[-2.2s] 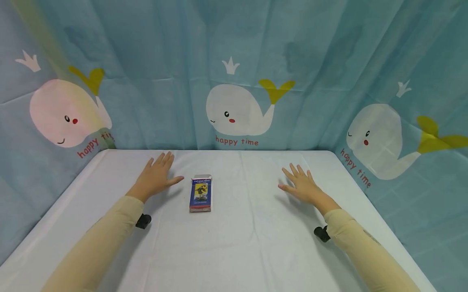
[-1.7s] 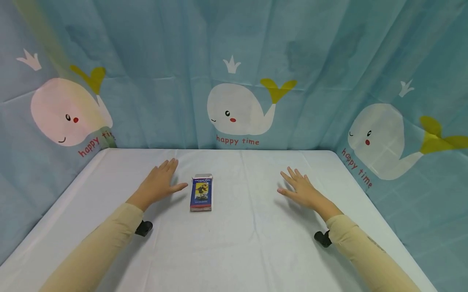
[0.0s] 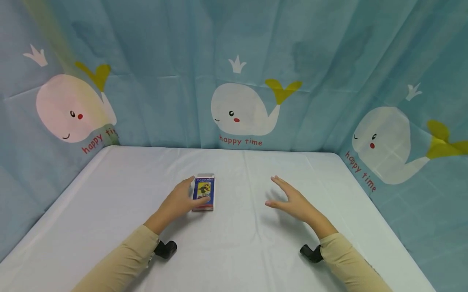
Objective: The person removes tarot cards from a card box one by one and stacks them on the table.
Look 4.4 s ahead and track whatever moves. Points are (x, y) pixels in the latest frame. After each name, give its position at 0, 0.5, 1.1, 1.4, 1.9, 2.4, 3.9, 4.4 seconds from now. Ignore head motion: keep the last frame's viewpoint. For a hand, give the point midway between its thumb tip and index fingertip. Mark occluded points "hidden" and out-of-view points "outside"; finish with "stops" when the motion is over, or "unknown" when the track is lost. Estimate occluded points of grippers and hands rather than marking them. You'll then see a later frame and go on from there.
purple tarot card box: (204, 192) (205, 191) (205, 191) (206, 190) (209, 191) (211, 191) (218, 192) (223, 195)
left hand: (194, 188) (201, 190) (203, 191) (201, 191) (202, 195) (203, 194) (212, 194) (217, 196)
right hand: (265, 190) (260, 192) (255, 192) (255, 191) unknown

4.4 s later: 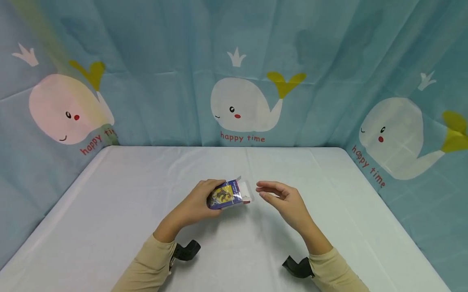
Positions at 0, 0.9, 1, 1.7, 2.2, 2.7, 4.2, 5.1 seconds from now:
purple tarot card box: (225, 195) (229, 200) (229, 200) (233, 204) (233, 204) (231, 203) (226, 201) (223, 197)
yellow tarot card with red figure: hidden hidden hidden hidden (253, 203) (255, 204) (264, 206) (274, 181)
left hand: (219, 196) (224, 201) (224, 202) (228, 205) (227, 205) (227, 204) (221, 201) (217, 198)
right hand: (254, 190) (249, 199) (248, 200) (247, 203) (249, 202) (254, 197) (275, 199) (288, 188)

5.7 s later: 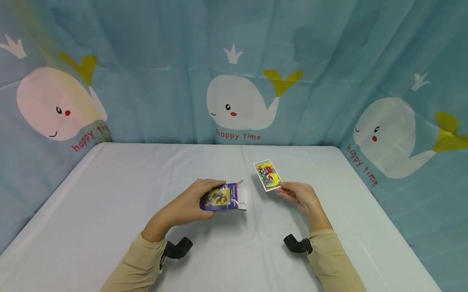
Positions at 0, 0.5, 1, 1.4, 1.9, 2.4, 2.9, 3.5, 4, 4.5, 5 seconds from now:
right hand: (277, 185) (274, 188) (273, 191) (273, 191) (273, 193) (272, 195) (272, 185) (255, 187) (249, 188) (246, 189) (244, 192)

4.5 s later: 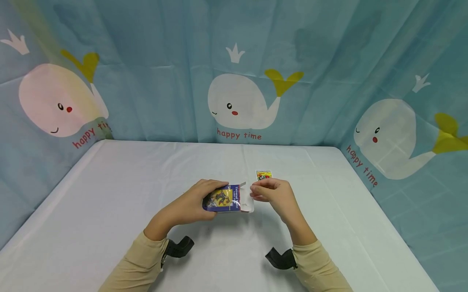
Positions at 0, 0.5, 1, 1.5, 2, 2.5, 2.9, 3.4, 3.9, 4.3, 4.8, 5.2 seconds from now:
yellow tarot card with dark green foliage: hidden hidden hidden hidden hidden (248, 202) (249, 202) (251, 200) (254, 198) (255, 197) (257, 197) (261, 194)
right hand: (247, 188) (245, 190) (240, 195) (239, 197) (240, 199) (242, 197) (247, 194) (252, 191) (259, 188) (262, 188) (268, 188) (273, 186)

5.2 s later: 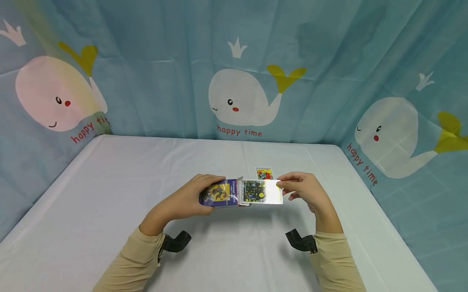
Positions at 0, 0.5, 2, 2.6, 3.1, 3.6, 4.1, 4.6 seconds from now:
yellow tarot card with dark green foliage: (262, 191) (264, 188) (272, 169) (270, 172) (267, 177) stops

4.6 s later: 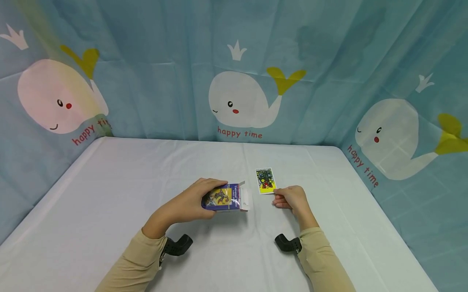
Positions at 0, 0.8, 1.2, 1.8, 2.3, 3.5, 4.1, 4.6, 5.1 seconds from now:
right hand: (272, 193) (273, 194) (273, 195) (274, 184) (258, 184) (246, 193) (242, 195) stops

